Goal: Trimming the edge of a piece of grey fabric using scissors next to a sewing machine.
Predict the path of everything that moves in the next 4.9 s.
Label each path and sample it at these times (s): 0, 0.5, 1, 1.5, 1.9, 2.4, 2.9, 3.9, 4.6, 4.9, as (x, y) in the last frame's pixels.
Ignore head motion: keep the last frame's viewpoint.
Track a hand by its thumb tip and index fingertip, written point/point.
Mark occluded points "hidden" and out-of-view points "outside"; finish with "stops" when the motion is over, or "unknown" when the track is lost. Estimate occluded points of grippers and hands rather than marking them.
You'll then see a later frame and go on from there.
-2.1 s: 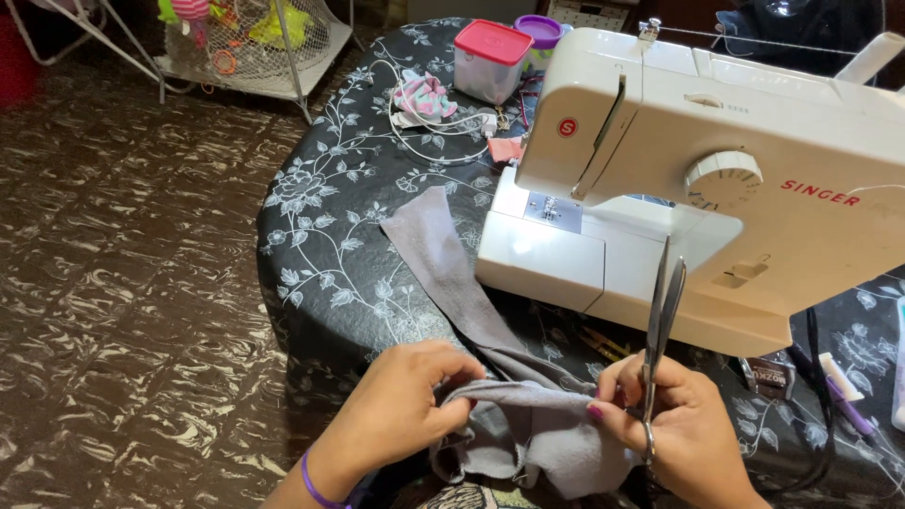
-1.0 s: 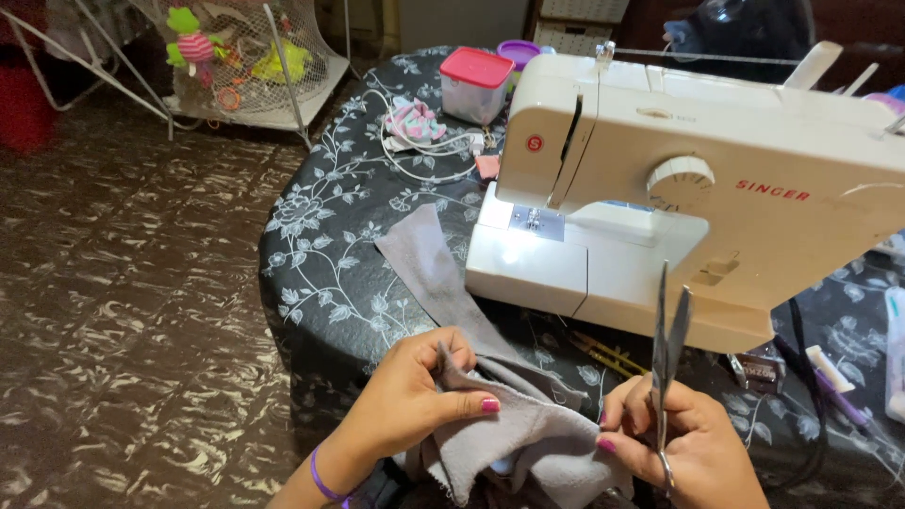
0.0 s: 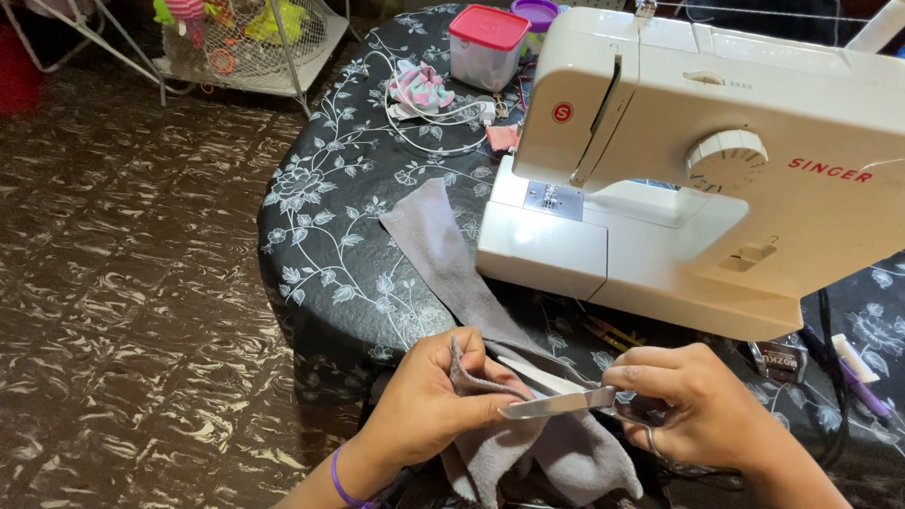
metal scissors: (594, 399) (585, 406) (582, 407) (577, 405) (577, 401) (577, 397) (577, 399) (586, 397) (568, 398) (569, 396)
left hand: (521, 403)/(459, 379) (524, 404)/(461, 380) (527, 405)/(466, 376) (524, 401)/(465, 373) (524, 400)/(464, 374) (528, 402)/(464, 372) (517, 404)/(465, 377) (533, 402)/(466, 369) (537, 408)/(467, 382) (545, 406)/(473, 377)

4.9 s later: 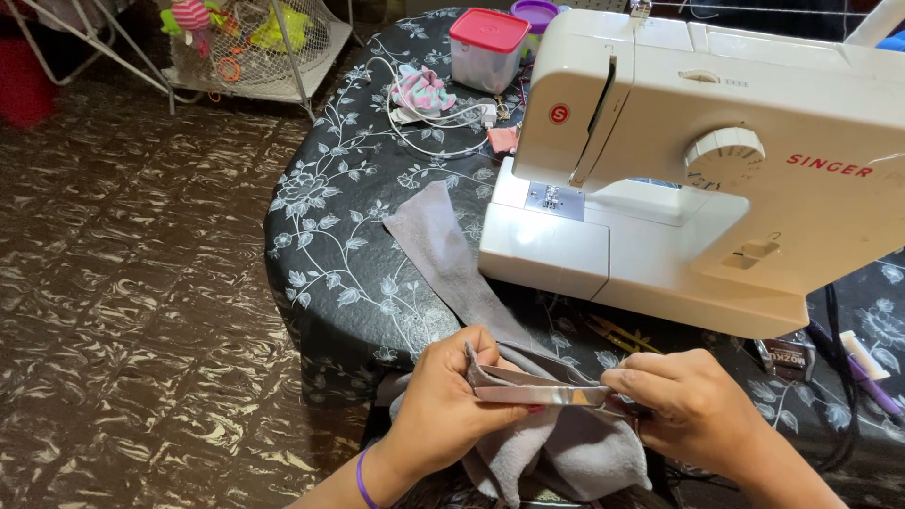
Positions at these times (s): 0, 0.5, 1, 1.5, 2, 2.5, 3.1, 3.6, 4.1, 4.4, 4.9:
metal scissors: (573, 396) (580, 386) (615, 335) (575, 378) (569, 400) (567, 398) (563, 398) (562, 399) (562, 398) (561, 396) (602, 364)
left hand: (547, 405)/(475, 377) (532, 401)/(479, 371) (531, 397)/(491, 372) (514, 390)/(513, 343) (520, 401)/(508, 317) (518, 402)/(508, 317) (521, 401)/(509, 321) (518, 406)/(511, 323) (519, 403)/(512, 325) (522, 403)/(510, 325) (514, 390)/(502, 318)
right hand: (613, 394)/(607, 388) (610, 401)/(606, 388) (571, 401)/(609, 396) (578, 461)/(586, 394) (570, 470)/(577, 394) (567, 466)/(581, 393) (566, 461)/(582, 398) (566, 465)/(581, 395) (567, 458)/(584, 398) (570, 451)/(586, 400) (591, 460)/(598, 397)

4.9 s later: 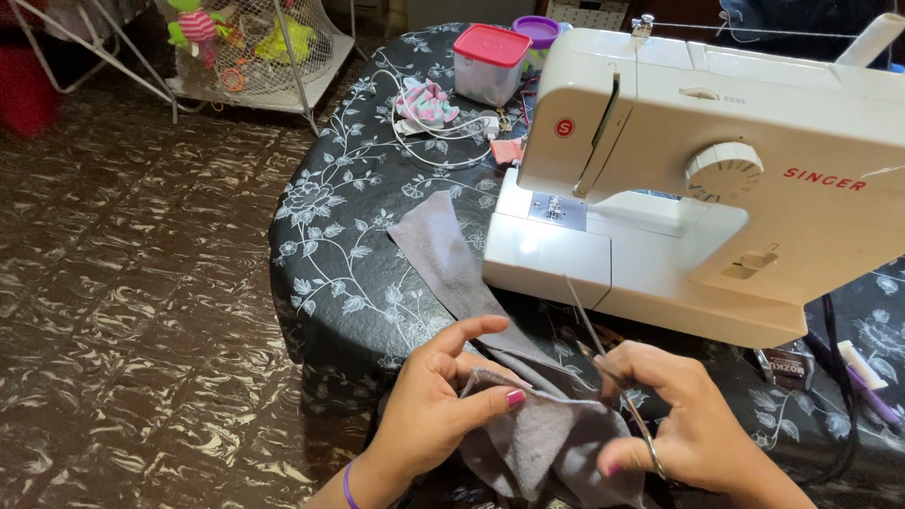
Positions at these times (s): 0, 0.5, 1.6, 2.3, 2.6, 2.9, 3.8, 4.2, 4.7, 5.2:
metal scissors: (608, 370) (633, 370) (645, 332) (660, 331) (671, 348) (691, 343) (610, 397) (608, 397) (610, 396) (614, 393)
grey fabric piece: (529, 421) (501, 401) (526, 392) (515, 392) (510, 423) (508, 410) (503, 416) (499, 420) stops
left hand: (522, 396)/(509, 326) (478, 340)/(499, 317) (560, 310)/(559, 265) (530, 322)/(507, 342) (559, 411)/(524, 359) (545, 376)/(509, 370) (555, 381)/(491, 359) (559, 384)/(494, 361) (560, 389)/(492, 361) (551, 394)/(490, 360)
right hand: (599, 466)/(604, 404) (620, 448)/(636, 424) (592, 396)/(639, 385) (607, 403)/(652, 390) (612, 403)/(652, 401) (617, 404)/(657, 397) (606, 473)/(611, 385) (605, 468)/(615, 379) (604, 461)/(620, 381) (610, 448)/(627, 378)

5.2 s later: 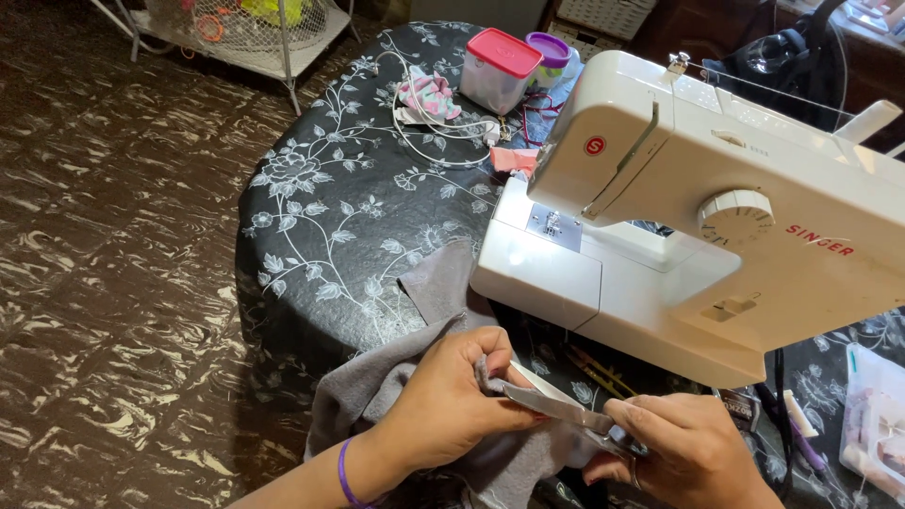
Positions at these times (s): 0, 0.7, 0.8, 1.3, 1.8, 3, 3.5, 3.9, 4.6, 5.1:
metal scissors: (594, 421) (592, 421) (590, 421) (589, 423) (587, 422) (589, 430) (588, 429) (586, 429) (610, 414) (624, 383)
grey fabric piece: (481, 445) (482, 447) (481, 447) (479, 450) (478, 452) (476, 460) (474, 462) (474, 463) (490, 431) (489, 444)
left hand: (542, 418)/(483, 375) (557, 429)/(489, 384) (559, 430)/(495, 388) (551, 435)/(492, 387) (554, 433)/(494, 383) (558, 444)/(496, 392) (554, 445)/(496, 389) (555, 448)/(497, 390) (535, 390)/(504, 367) (547, 417)/(518, 409)
right hand: (584, 477)/(610, 408) (586, 491)/(602, 417) (586, 489)/(602, 416) (587, 487)/(604, 417) (588, 481)/(612, 411) (590, 482)/(610, 417) (595, 476)/(612, 419) (592, 477)/(611, 418) (567, 441)/(608, 437) (576, 454)/(612, 448)

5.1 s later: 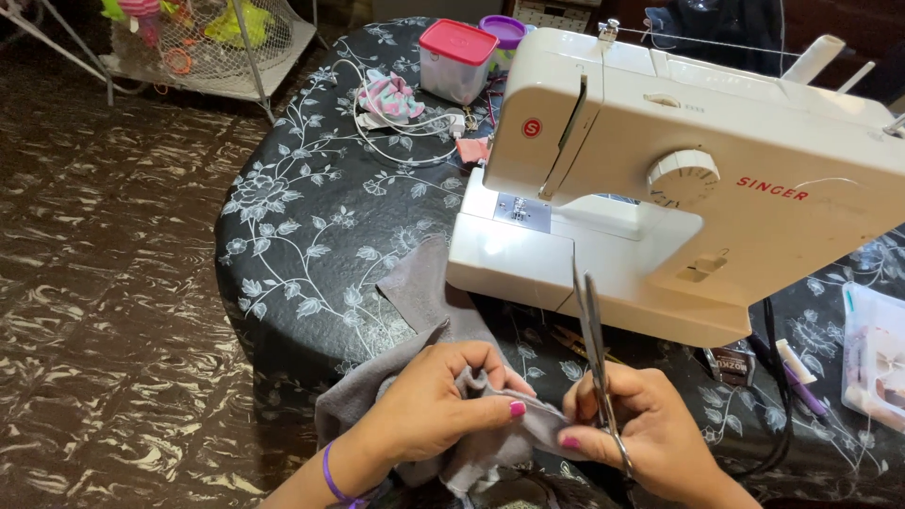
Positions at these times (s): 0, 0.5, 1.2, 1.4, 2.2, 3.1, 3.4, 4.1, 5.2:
metal scissors: (598, 361) (585, 408) (573, 420) (572, 420) (575, 412) (563, 416) (562, 417) (610, 392) (627, 357)
grey fabric piece: (470, 438) (462, 440) (461, 444) (460, 444) (463, 444) (459, 454) (458, 456) (467, 444) (466, 444)
left hand: (522, 405)/(492, 401) (523, 415)/(470, 384) (528, 434)/(470, 373) (530, 433)/(470, 369) (535, 422)/(473, 373) (543, 439)/(484, 380) (545, 440)/(486, 383) (529, 415)/(477, 369) (533, 413)/(528, 416)
right hand: (557, 437)/(593, 426) (598, 495)/(612, 423) (577, 498)/(593, 427) (578, 494)/(599, 431) (580, 453)/(607, 428) (568, 490)/(594, 428) (566, 481)/(595, 428) (569, 442)/(597, 406) (563, 415)/(606, 405)

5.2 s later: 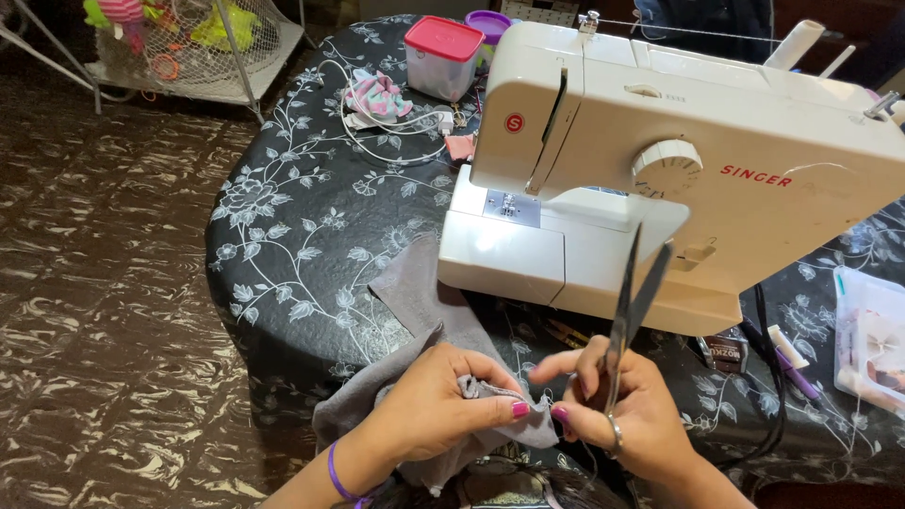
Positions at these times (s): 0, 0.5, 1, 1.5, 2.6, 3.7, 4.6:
metal scissors: (617, 346) (635, 346) (654, 378) (585, 394) (586, 387) (583, 396) (628, 318)
grey fabric piece: (460, 438) (458, 438) (452, 434) (448, 433) (437, 436) (436, 438) (453, 416)
left hand: (525, 405)/(521, 409) (520, 402)/(518, 403) (521, 386)/(484, 379) (550, 409)/(479, 352) (524, 400)/(479, 351) (530, 413)/(497, 348) (502, 392)/(486, 379)
right hand: (556, 406)/(597, 395) (590, 420)/(619, 400) (651, 466)/(657, 404) (608, 470)/(603, 388) (606, 445)/(616, 398) (607, 461)/(609, 397) (564, 388)/(613, 382)

